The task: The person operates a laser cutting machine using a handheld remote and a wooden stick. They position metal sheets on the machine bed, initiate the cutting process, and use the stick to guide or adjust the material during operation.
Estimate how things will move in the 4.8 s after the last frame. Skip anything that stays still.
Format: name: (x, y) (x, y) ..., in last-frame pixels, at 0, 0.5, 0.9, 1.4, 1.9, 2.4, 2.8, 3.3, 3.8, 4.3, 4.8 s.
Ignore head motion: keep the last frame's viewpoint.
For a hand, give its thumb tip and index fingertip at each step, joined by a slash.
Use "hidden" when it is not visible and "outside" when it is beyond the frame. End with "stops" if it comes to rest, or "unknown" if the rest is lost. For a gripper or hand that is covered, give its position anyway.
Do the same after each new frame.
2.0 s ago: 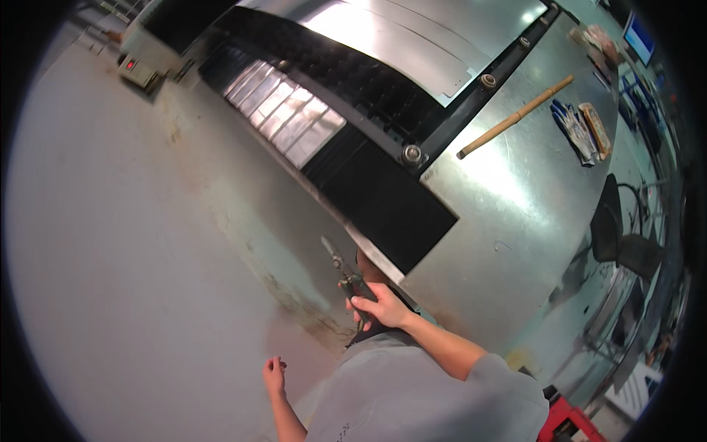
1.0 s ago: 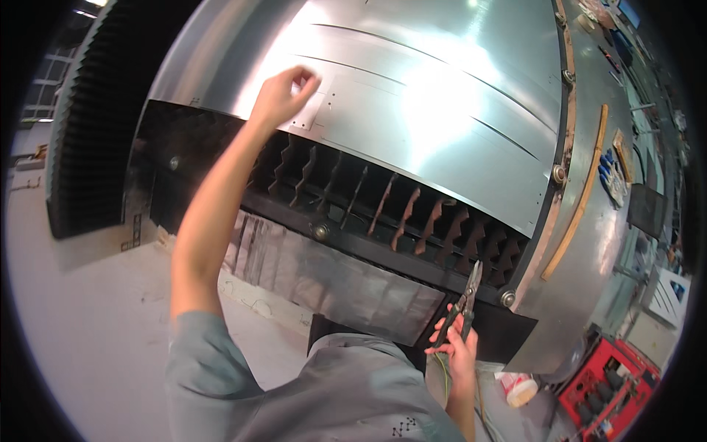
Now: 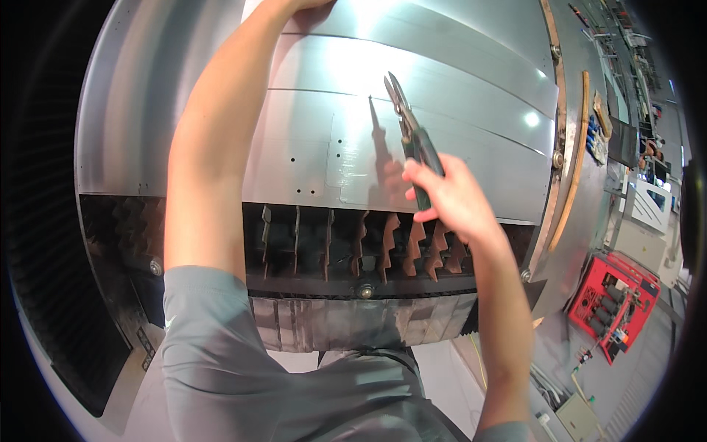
metal snips with dark handles: (412, 133) (399, 103) (422, 137) (427, 151) (451, 180) (400, 44) (365, 41) (370, 39) (475, 90) (496, 255) (474, 238)
long steel strip with dark film backing: (436, 38) (431, 33) (417, 31) (415, 28) (404, 72) (391, 72) (363, 59) (360, 52) (403, 52) (437, 37) (417, 33)
left hand: outside (346, 3)/outside (345, 15)/(337, 6) (344, 11)/(333, 4) (317, 81)/(316, 71) (315, 78)/(316, 71) (320, 67)/(318, 62) (323, 59)/(321, 55) (328, 37)/(320, 35) outside outside
right hand: (407, 159)/(407, 174) (391, 127)/(399, 143) (416, 154)/(415, 168) (420, 175)/(417, 183) (456, 214)/(469, 176) (437, 62)/(422, 21) (404, 69)/(416, 39) (404, 52)/(410, 40) (513, 133)/(518, 95) (492, 275)/(509, 253) (468, 261)/(486, 237)

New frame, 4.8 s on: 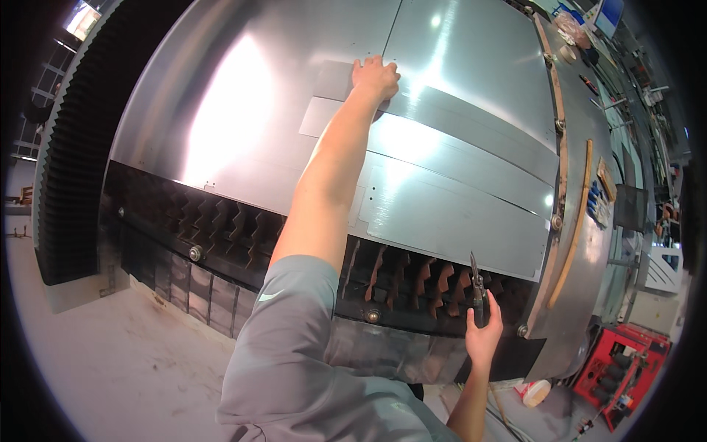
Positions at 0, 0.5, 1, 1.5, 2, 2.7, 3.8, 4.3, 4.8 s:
metal snips with dark handles: (478, 291) (462, 286) (451, 291) (450, 295) (450, 299) (451, 303) (441, 303) (441, 310) (439, 312)
long steel strip with dark film backing: (447, 114) (446, 108) (431, 138) (449, 110) (445, 117) (454, 114) (434, 147) (459, 119) (439, 147)
left hand: (394, 76)/(391, 70) (402, 77)/(396, 73) (376, 132)/(381, 129) (402, 78)/(395, 70) (400, 97)/(392, 90) (407, 77)/(389, 79) (375, 147)/(375, 139) (399, 81)/(388, 72) (371, 128)/(372, 118)
right hand: (471, 312)/(489, 290) (457, 308)/(473, 284) (446, 311)/(462, 287) (444, 316)/(460, 292) (444, 319)/(460, 296) (444, 324)/(460, 302) (435, 324)/(451, 301) (434, 331)/(451, 307) (432, 331)/(448, 308)

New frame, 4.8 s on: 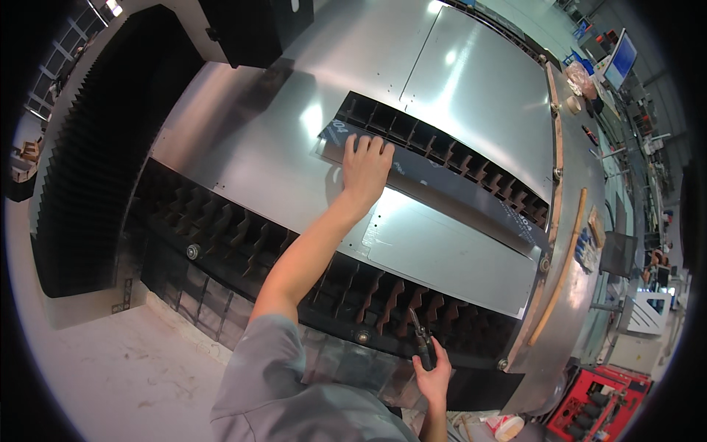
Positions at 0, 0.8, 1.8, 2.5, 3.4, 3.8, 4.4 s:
metal snips with dark handles: (423, 340) (419, 350) (389, 380) (365, 427) (463, 427) (450, 419) hidden
left hand: (382, 160)/(384, 151) (392, 209)/(391, 197) (332, 404)/(332, 401) (282, 411)/(283, 409) (382, 416)/(374, 409) (360, 417)/(350, 411) (351, 402)/(344, 400)
right hand: (415, 358)/(433, 337) (409, 368)/(427, 349) (389, 399)/(389, 385) (365, 441)/(370, 426) (458, 435)/(453, 434) (447, 423)/(441, 428) (432, 413)/(431, 416)

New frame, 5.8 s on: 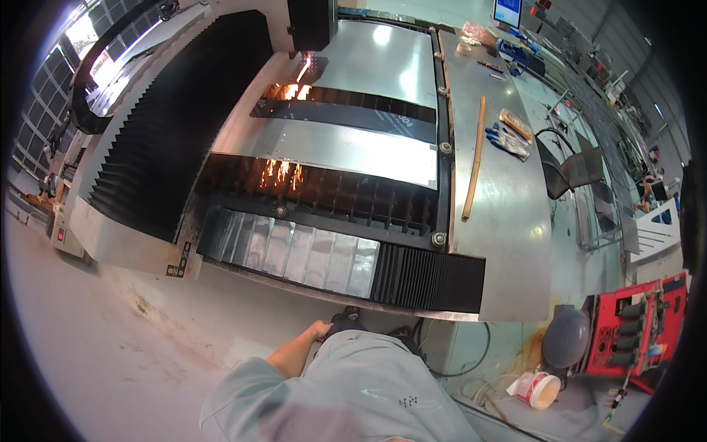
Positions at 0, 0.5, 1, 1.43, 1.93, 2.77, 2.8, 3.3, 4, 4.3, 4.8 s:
metal snips with dark handles: hidden hidden (457, 349) (465, 341) (459, 344) (466, 374) (467, 374) (441, 326) (428, 163) (428, 151) (445, 152)
long steel strip with dark film backing: (346, 116) (346, 116) (346, 116) (346, 116) (346, 116) (346, 116) (346, 116) (347, 123) (356, 102) (361, 104) (359, 112)
left hand: (334, 322)/(331, 330) (338, 324)/(334, 331) (366, 324)/(358, 326) (363, 339)/(357, 342) (370, 341)/(360, 346) (343, 175)/(339, 173) (344, 166)/(339, 164) (333, 138)/(343, 112) (346, 94)/(338, 93) (345, 93)/(338, 93) (339, 104)/(338, 102)
right hand: (433, 363)/(433, 379) (441, 358)/(440, 373) (457, 352)/(454, 363) (466, 345)/(462, 357) (459, 345)/(456, 358) (463, 388)/(465, 388) (464, 388)/(466, 389) (441, 341)/(433, 333) (427, 169)/(419, 178) (429, 149)/(422, 157) (441, 164)/(446, 170)

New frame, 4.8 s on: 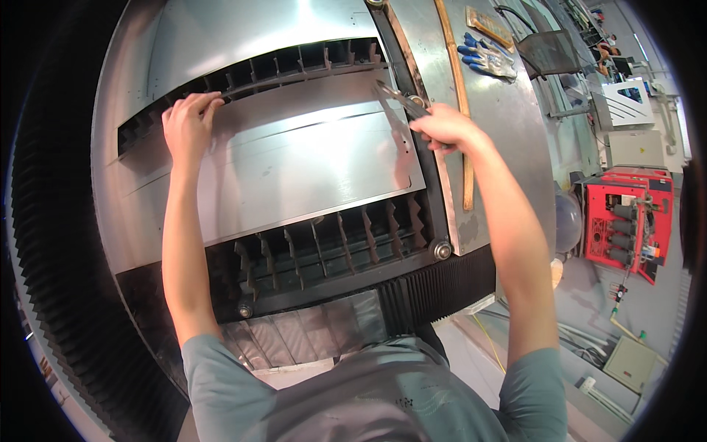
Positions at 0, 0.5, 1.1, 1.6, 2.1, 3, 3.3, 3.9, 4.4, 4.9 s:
metal snips with dark handles: (412, 105) (428, 57) (351, 65) (338, 68) (394, 93) (462, 212) (468, 231) (488, 257) (525, 276) (533, 290)
long steel strip with dark film backing: (254, 95) (262, 112) (249, 113) (224, 117) (213, 127) (239, 120) (249, 113) stops
left hand: (218, 102)/(215, 96) (229, 145)/(230, 131) (228, 138)/(226, 128) (229, 131)/(226, 122) (240, 128)/(234, 120) (273, 113)/(242, 120) (274, 113)/(243, 120) (273, 116)/(243, 119) (471, 227)/(465, 210) (526, 286)/(518, 277)
right hand: (413, 128)/(420, 130) (467, 70)/(448, 41) (382, 60)/(371, 42) (370, 70)/(371, 63) (430, 111)/(422, 72) (469, 231)/(479, 201) (472, 247)/(483, 219) (485, 270)/(498, 246) (514, 287)/(524, 270) (529, 290)/(517, 298)

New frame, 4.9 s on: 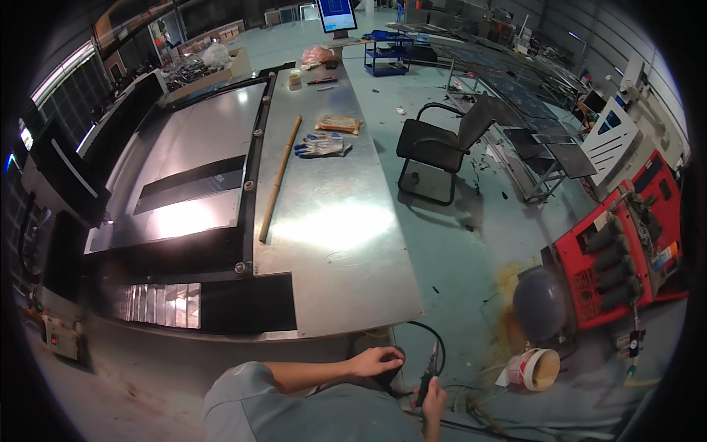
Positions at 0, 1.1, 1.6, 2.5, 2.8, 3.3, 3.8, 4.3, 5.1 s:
metal snips with dark handles: (429, 376) (353, 249) (344, 243) stops
wooden stick: (281, 177) (281, 177) (270, 191) (298, 132) (268, 228) (188, 279) (116, 248) (104, 243) (99, 254)
plastic-wrapped yellow remote: (338, 125) (338, 125) (338, 125) (382, 197) (387, 321) (390, 421) (253, 439) (188, 420) (134, 395)
left hand: (402, 364)/(402, 357) (368, 270)/(340, 266) (370, 154)/(351, 156) (388, 202)/(366, 216) (370, 335)/(351, 334) (373, 434)/(368, 428) outside (195, 435)/(202, 430) (135, 398)/(142, 396)
right hand: (435, 379)/(419, 390) (385, 205)/(379, 203) (284, 158)/(276, 159) (360, 163)/(360, 170) (349, 233)/(348, 247) (254, 272)/(241, 265) (133, 245)/(133, 242) (123, 243)/(123, 239) (122, 258)/(123, 249)

